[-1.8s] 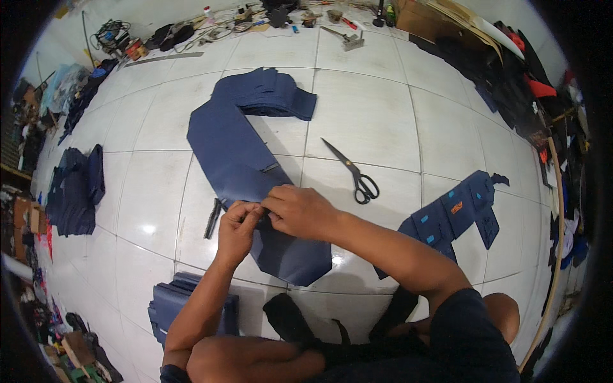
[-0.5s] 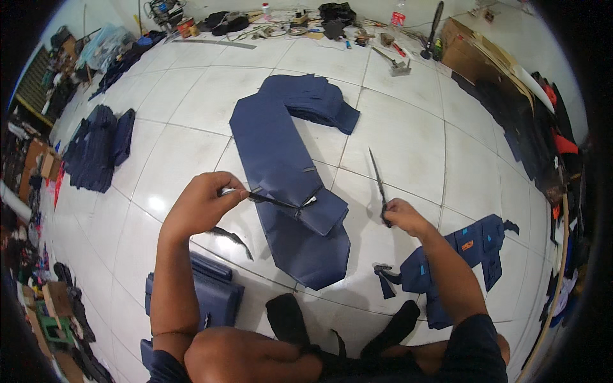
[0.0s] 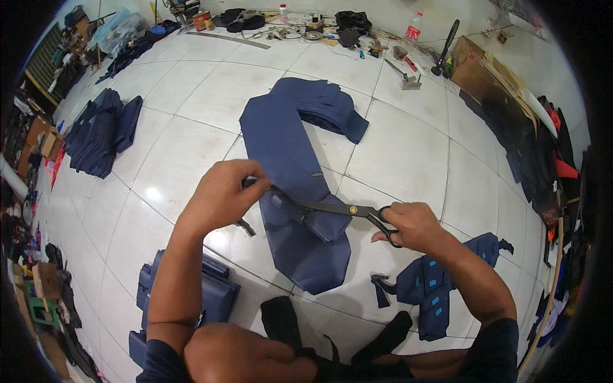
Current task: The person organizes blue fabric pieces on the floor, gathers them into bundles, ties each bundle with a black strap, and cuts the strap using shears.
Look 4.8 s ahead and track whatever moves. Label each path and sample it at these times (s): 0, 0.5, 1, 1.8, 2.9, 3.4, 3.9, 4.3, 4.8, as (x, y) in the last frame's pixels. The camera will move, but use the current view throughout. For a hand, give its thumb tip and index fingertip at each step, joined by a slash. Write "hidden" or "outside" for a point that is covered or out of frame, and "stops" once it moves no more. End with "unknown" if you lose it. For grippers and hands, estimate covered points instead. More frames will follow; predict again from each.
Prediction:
black tailor's shears: (355, 211) (398, 197) (390, 200) stops
small tied bundle of blue fabric: (311, 211) (311, 211) (306, 205) (275, 162) (265, 132) (263, 135) (258, 139) stops
folded stack of blue fabric strips: (323, 105) (323, 105) (323, 105) (323, 105) (321, 111) (317, 121) (315, 119) (316, 122) (329, 134)
long black strap: (243, 225) (179, 212) (226, 206) stops
left hand: (261, 178)/(258, 178) (176, 159)/(174, 162) (282, 200)/(280, 216) (278, 151)/(259, 142) (259, 120)/(247, 129) (257, 121)/(246, 129) (254, 123)/(243, 130) (259, 120)/(247, 128) (246, 119)/(241, 128)
right hand: (376, 243)/(388, 219) (393, 220)/(407, 220) (341, 203)/(341, 199) (276, 197)/(290, 179) (331, 106)/(339, 112) (315, 101)/(329, 105) (310, 112)/(319, 117) (310, 109)/(317, 119) (330, 120)/(331, 127)

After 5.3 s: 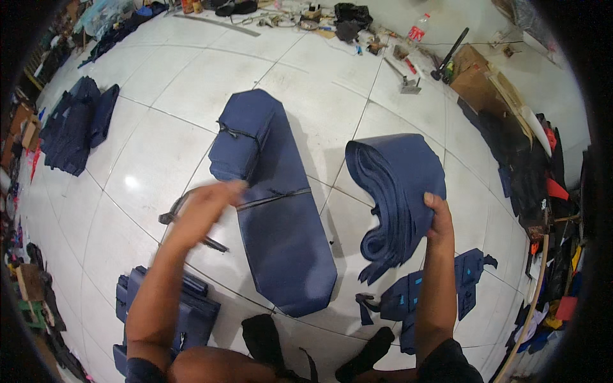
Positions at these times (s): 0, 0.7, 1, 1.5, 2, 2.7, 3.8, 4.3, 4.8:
folded stack of blue fabric strips: (400, 196) (332, 267) (334, 260) (67, 244) (158, 240) (304, 258) (310, 272) (311, 273) (327, 266)
long black strap: (170, 218) (170, 218) (170, 218) (177, 211) (220, 224) (327, 250) (295, 253) (291, 256) (279, 259)
left hand: (235, 186)/(236, 204) (325, 264)/(322, 228) (330, 292)/(313, 220) (66, 305)/(66, 257) (151, 271)/(164, 231) (280, 251)/(279, 204) (277, 261)/(278, 239) (284, 261)/(285, 254) (281, 267)/(284, 265)
right hand: (426, 197)/(414, 181) (377, 273)/(363, 234) (429, 241)/(380, 224) (198, 239)/(198, 223) (203, 232)/(195, 222) (335, 254)/(334, 254) (315, 265)/(309, 262) (309, 263)/(306, 257) (290, 264)/(296, 258)

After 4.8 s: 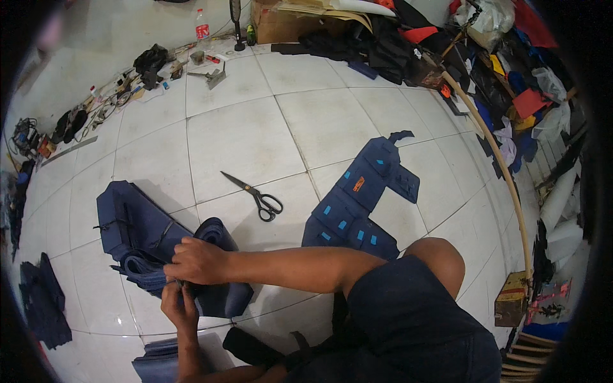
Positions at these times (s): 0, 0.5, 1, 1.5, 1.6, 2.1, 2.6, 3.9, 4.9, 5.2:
long black strap: (179, 282) (168, 279) (157, 276) (146, 272) (130, 277) (111, 323) (105, 309) (108, 304) (106, 294) (115, 291)
left hand: (183, 286)/(184, 283) (179, 284)/(179, 282) (176, 278)/(169, 275) (180, 276)/(185, 277) (183, 274)/(187, 273) (189, 271)/(191, 268) (182, 278)/(182, 277) (192, 271)/(186, 269) (185, 268)/(186, 266) (184, 277)/(182, 277)
right hand: (179, 279)/(179, 272) (176, 285)/(174, 281) (171, 271)/(172, 264) (190, 278)/(184, 266) (187, 275)/(189, 266) (189, 268)/(187, 263) (196, 255)/(194, 246) (194, 269)/(181, 264) (195, 262)/(188, 259) (200, 257)/(197, 253)

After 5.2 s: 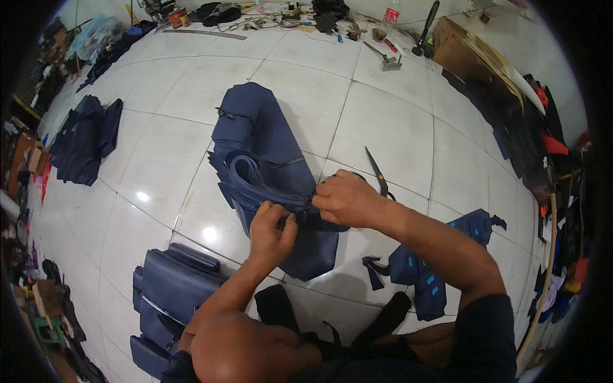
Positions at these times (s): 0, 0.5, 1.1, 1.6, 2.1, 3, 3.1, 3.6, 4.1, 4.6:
black tailor's shears: (380, 178) (380, 178) (380, 178) (380, 178) (380, 178) (380, 178) (380, 178) (380, 178) (407, 175) (423, 183)
small tied bundle of blue fabric: (237, 119) (237, 119) (237, 119) (237, 119) (237, 119) (237, 119) (269, 115) (376, 90) (391, 84) (391, 84)
folded stack of blue fabric strips: (276, 196) (282, 208) (288, 217) (281, 197) (278, 189) (290, 188) (303, 185) (364, 151) (375, 141) (375, 141)
stack of long octagonal blue panels: (284, 167) (284, 167) (284, 167) (284, 167) (284, 167) (282, 176) (295, 170) (365, 154) (373, 143) (373, 143)
long black strap: (305, 206) (299, 231) (288, 213) (273, 159) (268, 166) (273, 171) (290, 167) (376, 129) (389, 122) (392, 122)
left hand: (291, 218)/(289, 217) (274, 243)/(249, 198) (271, 267)/(267, 221) (262, 203)/(266, 192) (252, 185)/(235, 173) (255, 186)/(249, 171) (271, 182)/(262, 166) (355, 130)/(350, 122) (348, 116)/(336, 126) (347, 123)/(333, 124)
right hand: (324, 212)/(325, 207) (319, 237)/(308, 215) (327, 229)/(306, 203) (298, 176)/(279, 144) (334, 215)/(338, 209) (308, 235)/(324, 220) (319, 233)/(332, 222) (370, 194)/(372, 195) (387, 209)/(397, 206) (412, 213)/(418, 211)

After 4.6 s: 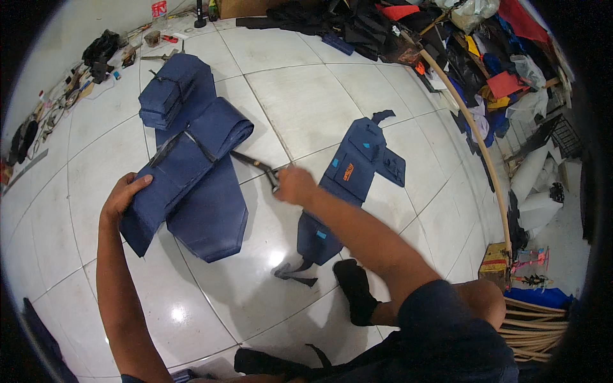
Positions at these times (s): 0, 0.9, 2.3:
black tailor's shears: (261, 167) (375, 184) (243, 99)
folded stack of blue fabric strips: (185, 168) (110, 267) (99, 217)
long black strap: (187, 132) (99, 251) (89, 214)
left hand: (149, 176)/(144, 181) (95, 285)/(104, 279) (213, 145)/(183, 139)
right hand: (280, 192)/(285, 182) (380, 202)/(379, 201) (224, 55)/(230, 58)

